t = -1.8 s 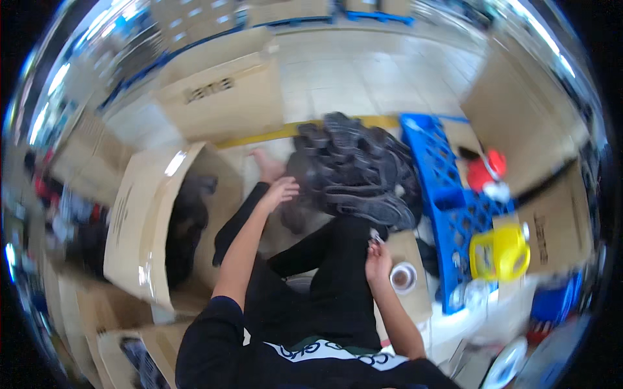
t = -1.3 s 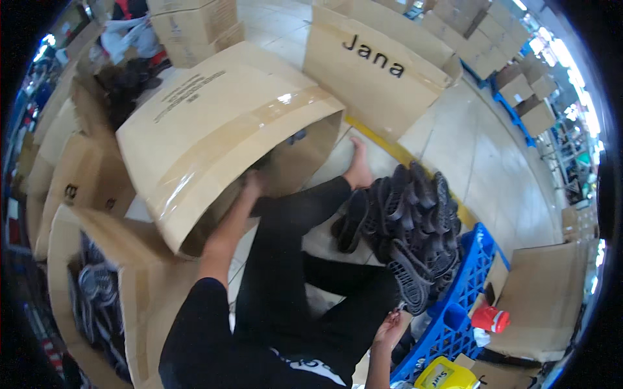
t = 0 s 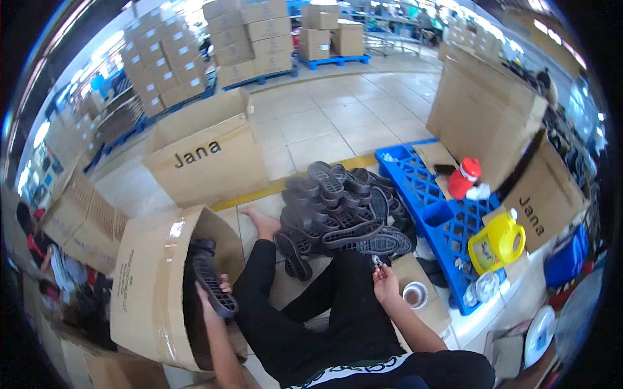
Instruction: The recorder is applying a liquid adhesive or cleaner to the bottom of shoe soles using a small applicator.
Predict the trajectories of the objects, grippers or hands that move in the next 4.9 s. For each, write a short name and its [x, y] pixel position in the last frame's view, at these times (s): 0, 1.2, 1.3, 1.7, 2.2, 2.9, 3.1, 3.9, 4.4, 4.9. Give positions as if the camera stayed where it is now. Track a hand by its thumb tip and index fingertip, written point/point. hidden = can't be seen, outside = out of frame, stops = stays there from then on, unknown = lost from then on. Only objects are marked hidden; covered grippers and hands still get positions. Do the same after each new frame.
small metal applicator with swab: [377, 263] [422, 296] [422, 298] [433, 299] [443, 298] [342, 228] [339, 226] [339, 296] [324, 229] [320, 223]
dark gridded shoe sole: [214, 287] [341, 273] [341, 274] [341, 275] [342, 274] [339, 266] [338, 266] [319, 259] [331, 264] [332, 264]
left hand: [194, 278]/[219, 273] [324, 262]/[345, 263] [324, 262]/[345, 263] [324, 264]/[345, 263] [323, 263]/[345, 262] [320, 261]/[346, 257] [320, 261]/[346, 258] [296, 255]/[323, 246] [308, 256]/[335, 250] [310, 256]/[340, 252]
right hand: [386, 264]/[382, 265] [422, 296]/[424, 296] [423, 296]/[424, 298] [439, 295]/[441, 297] [448, 294]/[449, 297] [351, 227]/[346, 232] [347, 225]/[342, 230] [348, 297]/[350, 293] [337, 233]/[334, 226] [333, 231]/[327, 224]

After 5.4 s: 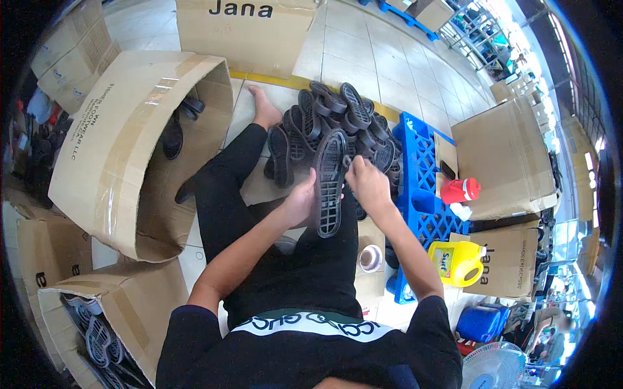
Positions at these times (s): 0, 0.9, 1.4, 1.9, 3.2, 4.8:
small metal applicator with swab: [348, 161] [325, 175] [324, 212] [327, 183] [353, 214] [369, 225]
dark gridded shoe sole: [329, 183] [317, 167] [313, 165] [319, 169] [324, 178] [343, 159]
left hand: [311, 167]/[339, 175] [292, 154]/[324, 155] [290, 152]/[322, 154] [296, 154]/[326, 158] [320, 158]/[327, 170] [237, 104]/[234, 103]
right hand: [352, 170]/[359, 168] [335, 187]/[338, 180] [334, 230]/[331, 222] [336, 205]/[335, 195] [359, 222]/[360, 223] [371, 226]/[367, 226]

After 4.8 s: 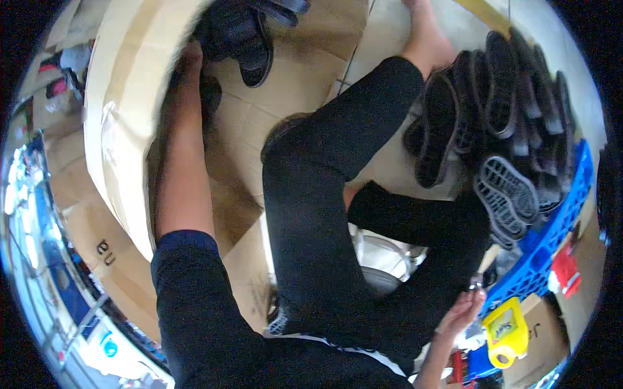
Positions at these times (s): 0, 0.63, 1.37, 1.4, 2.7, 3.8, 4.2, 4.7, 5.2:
small metal applicator with swab: [475, 284] [471, 284] [475, 289] [472, 284] [482, 271] [452, 265] [452, 275] [464, 280] [505, 262]
dark gridded shoe sole: hidden hidden hidden hidden [421, 269] [443, 255] [441, 252] [443, 256] [447, 257]
left hand: [355, 8]/[348, 1] [284, 32]/[276, 28] [184, 22]/[183, 25] [176, 22]/[175, 26] [421, 242]/[452, 213] [437, 263]/[442, 258] [435, 261]/[445, 250] [437, 262]/[450, 254] unknown
right hand: [476, 288]/[474, 281] [475, 297]/[476, 283] [475, 300]/[478, 287] [474, 295]/[476, 283] [479, 283]/[479, 278] [453, 267]/[453, 267] [457, 279]/[456, 279] [466, 287]/[465, 284] [505, 277]/[499, 270]

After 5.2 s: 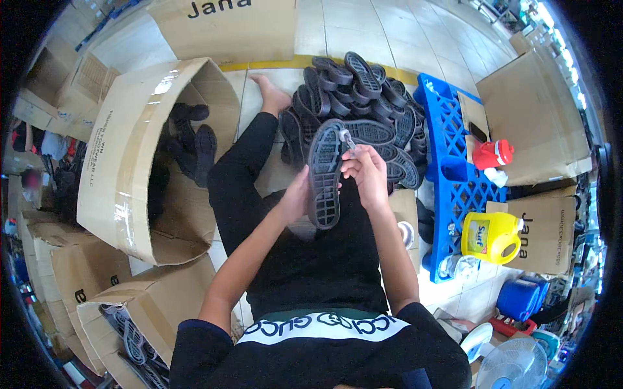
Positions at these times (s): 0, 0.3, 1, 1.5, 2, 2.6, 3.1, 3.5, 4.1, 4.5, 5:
small metal applicator with swab: [348, 141] [344, 135] [317, 195] [334, 143] [336, 119] [328, 182] [310, 181] [307, 180] [315, 176] [324, 169] [339, 173]
dark gridded shoe sole: [322, 173] [326, 173] [319, 164] [320, 164] [325, 167] [313, 154] [307, 153] [306, 154] [313, 160] [315, 162] [299, 163]
right hand: [362, 149]/[354, 150] [355, 139]/[347, 141] [326, 196]/[330, 191] [346, 155]/[349, 149] [347, 131]/[347, 123] [337, 188]/[341, 186] [322, 189]/[324, 182] [325, 196]/[318, 187] [334, 192]/[328, 184] [336, 188]/[334, 179] [349, 186]/[351, 182]

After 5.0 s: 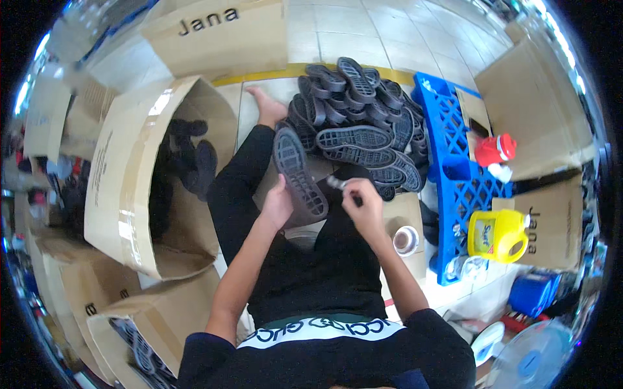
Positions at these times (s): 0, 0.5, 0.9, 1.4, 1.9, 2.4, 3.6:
small metal applicator with swab: [337, 184] [393, 194] [391, 188] [387, 180] [391, 182] [397, 185] [407, 243]
dark gridded shoe sole: [299, 174] [352, 157] [346, 158] stops
dark gridded shoe sole: [204, 169] [204, 169] [204, 169] [202, 174] [188, 176] [259, 202] [290, 181]
left hand: [281, 171]/[305, 170] [346, 128]/[356, 151] [255, 124]/[258, 124] [200, 194]/[204, 196] [199, 200]/[187, 201] [243, 217]/[227, 215] [284, 185]/[294, 189]
right hand: [347, 197]/[349, 192] [392, 196]/[390, 196] [392, 193]/[389, 191] [392, 187]/[389, 187] [397, 187]/[393, 187] [399, 193]/[395, 191] [412, 246]/[414, 247]

